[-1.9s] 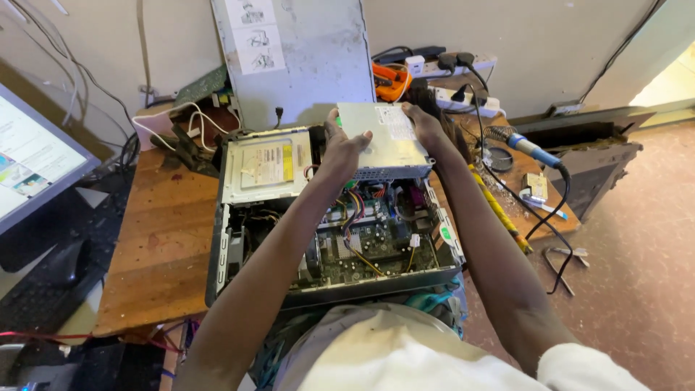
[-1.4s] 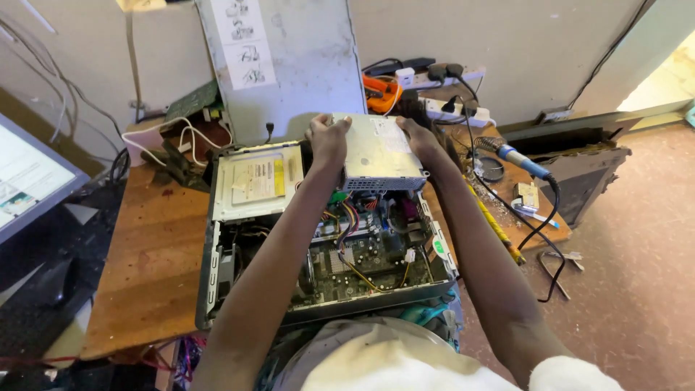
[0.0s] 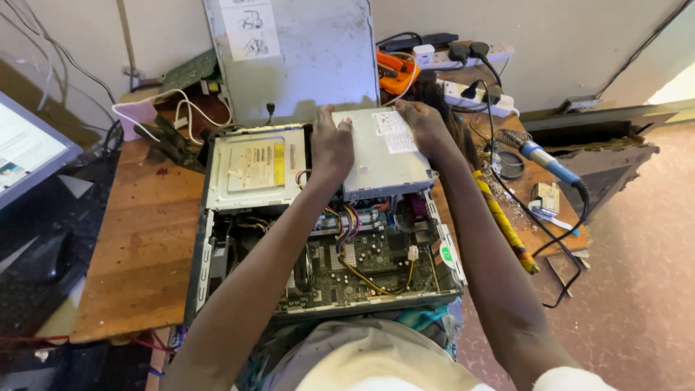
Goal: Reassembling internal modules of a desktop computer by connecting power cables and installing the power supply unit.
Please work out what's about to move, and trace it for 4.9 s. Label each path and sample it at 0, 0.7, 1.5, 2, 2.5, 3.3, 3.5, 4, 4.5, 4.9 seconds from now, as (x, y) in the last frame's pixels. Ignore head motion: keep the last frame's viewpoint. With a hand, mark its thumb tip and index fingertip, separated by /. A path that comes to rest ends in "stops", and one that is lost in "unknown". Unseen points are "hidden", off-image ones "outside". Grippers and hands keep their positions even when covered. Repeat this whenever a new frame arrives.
silver power supply unit: (381, 150) (383, 152) (386, 146) (379, 151) (380, 155) (390, 145) (389, 148) (387, 154) (385, 159) (406, 149)
left hand: (349, 122)/(337, 107) (353, 119)/(343, 113) (369, 119)/(332, 107) (367, 114)/(331, 106) (410, 171)/(373, 111) (400, 207)/(398, 117) (391, 212)/(403, 123) (382, 137)/(331, 112) (375, 121)/(328, 123) (383, 111)/(354, 108)
right hand: (391, 105)/(392, 109) (392, 103)/(394, 105) (429, 106)/(420, 104) (388, 117)/(400, 98) (430, 121)/(426, 122) (421, 140)/(419, 134) (429, 143)/(420, 137) (409, 133)/(411, 132) (410, 140)/(406, 134) (433, 122)/(414, 127)

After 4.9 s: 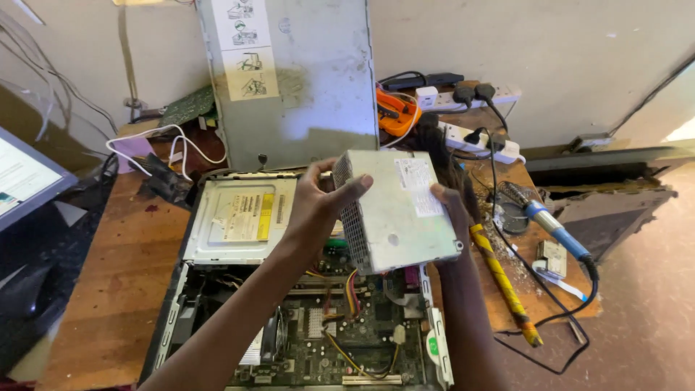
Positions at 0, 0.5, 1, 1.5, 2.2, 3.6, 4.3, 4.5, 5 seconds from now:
silver power supply unit: (396, 211) (390, 177) (350, 169) (373, 166) (388, 172) (388, 190) (379, 198) stops
left hand: (369, 178)/(342, 164) (327, 126)/(343, 155) (308, 147)/(324, 167) (325, 145)/(330, 169) (337, 141)/(342, 165) (343, 158)/(344, 170) (341, 173)/(327, 167) stops
right hand: (426, 183)/(408, 182) (412, 139)/(390, 163) (412, 149)/(403, 151) (442, 163)/(414, 166) (444, 171)/(416, 175) (431, 184)/(405, 190) (413, 191)/(403, 203) (413, 196)/(406, 195) (405, 197)/(398, 191)

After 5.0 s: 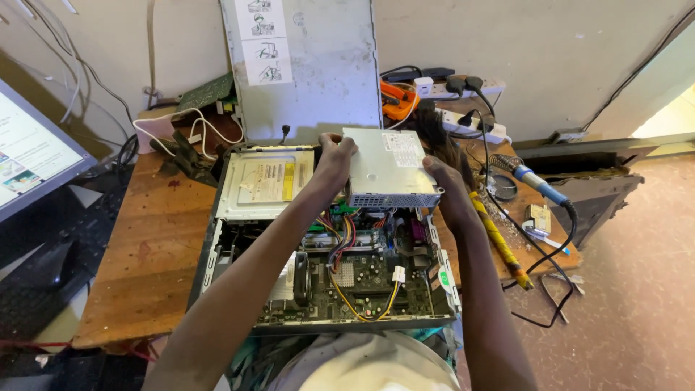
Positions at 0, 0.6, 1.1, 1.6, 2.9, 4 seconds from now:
silver power supply unit: (389, 167) (383, 167) (387, 168) (387, 169) (389, 171) (362, 174)
open desktop computer case: (321, 231) (321, 231) (321, 231) (321, 231) (321, 231) (334, 257)
left hand: (359, 142)/(343, 139) (355, 142)/(342, 136) (356, 143)/(340, 139) (356, 144)/(341, 139) (354, 145)/(336, 137) (225, 274)/(210, 256)
right hand: (416, 159)/(408, 159) (415, 159)/(411, 151) (416, 158)/(412, 156) (415, 158)/(413, 155) (415, 142)/(406, 150) (423, 218)/(420, 231)

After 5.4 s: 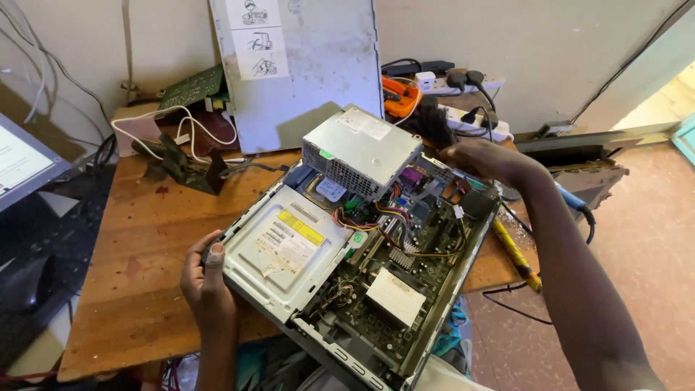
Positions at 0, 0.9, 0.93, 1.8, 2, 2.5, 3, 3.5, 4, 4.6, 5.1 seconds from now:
metal slot latch with green sticker: hidden hidden hidden hidden hidden (475, 178) (474, 185) (473, 183) (474, 181) (473, 172) (454, 165)
left hand: (219, 250)/(220, 236) (222, 251)/(221, 235) (222, 251)/(221, 235) (223, 252)/(221, 235) (224, 253)/(222, 238) (223, 254)/(221, 238) (227, 255)/(226, 237) (225, 258)/(229, 257) (226, 260)/(230, 251) (226, 262)/(232, 260) (234, 294)/(226, 275)
right hand: (450, 149)/(440, 157) (464, 167)/(450, 186) (464, 166)/(449, 186) (459, 172)/(456, 164) (469, 182)/(458, 168) (469, 176)/(455, 166) (490, 180)/(478, 168) (477, 195)/(472, 174) (470, 194)/(476, 163) (484, 198)/(502, 175) (463, 168)/(464, 162)

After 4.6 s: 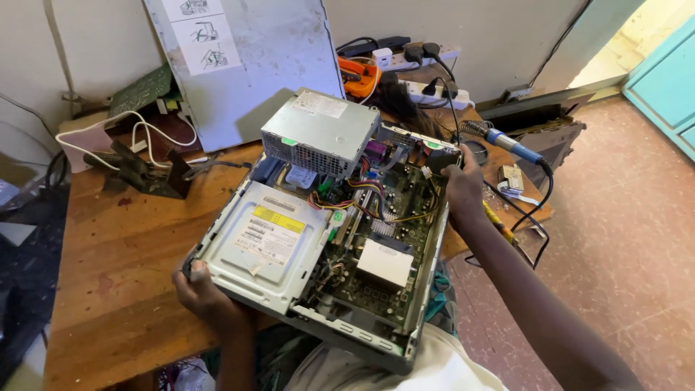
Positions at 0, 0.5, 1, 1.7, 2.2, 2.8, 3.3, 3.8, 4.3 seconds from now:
silver power supply unit: (320, 131) (311, 142) (303, 159) (304, 175) stops
open desktop computer case: (333, 226) (337, 238) (352, 251) (365, 254) stops
metal slot latch with green sticker: (433, 144) (416, 140) (398, 136) (395, 128) (395, 131) (397, 135) (400, 137) (399, 140) hidden
left hand: (198, 267)/(204, 265) (209, 298)/(199, 281) (239, 353)/(226, 337) (220, 272)/(217, 251) (369, 143)/(366, 124) (378, 131)/(392, 142) (375, 146)/(394, 135) (381, 145)/(392, 136) (388, 141)/(392, 139)
right hand: (447, 169)/(462, 145) (422, 142)/(423, 136) (403, 138)/(404, 139) (400, 128)/(395, 129) (402, 121)/(401, 126) (402, 135)/(399, 132) (397, 152)/(397, 142) (404, 144)/(400, 137) (400, 137)/(400, 138)

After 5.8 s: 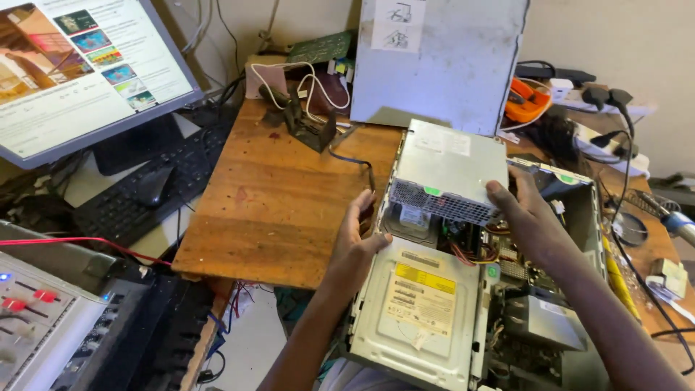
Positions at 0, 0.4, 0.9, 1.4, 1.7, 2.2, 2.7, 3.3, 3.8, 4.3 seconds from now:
silver power supply unit: (451, 169) (464, 176) (464, 179) (467, 183) (467, 186) (464, 189) (460, 194) (463, 192) (459, 192) (452, 191)
open desktop computer case: (483, 275) (510, 278) (511, 272) stops
metal slot latch with green sticker: (565, 177) (562, 161) stops
left hand: (389, 238)/(370, 193) (409, 254)/(391, 213) (416, 217)/(393, 177) (406, 228)/(394, 220) (403, 223)/(386, 186) (402, 219)/(383, 185) (408, 223)/(382, 188) (412, 221)/(381, 186) (412, 219)/(391, 191) (486, 152)/(443, 115)
right hand: (491, 181)/(500, 164) (506, 179)/(503, 156) (484, 168)/(509, 156) (492, 166)/(509, 154) (485, 166)/(506, 150) (484, 162)/(501, 147) (490, 166)/(503, 151) (492, 163)/(501, 147) (489, 162)/(503, 146) (490, 175)/(511, 154)

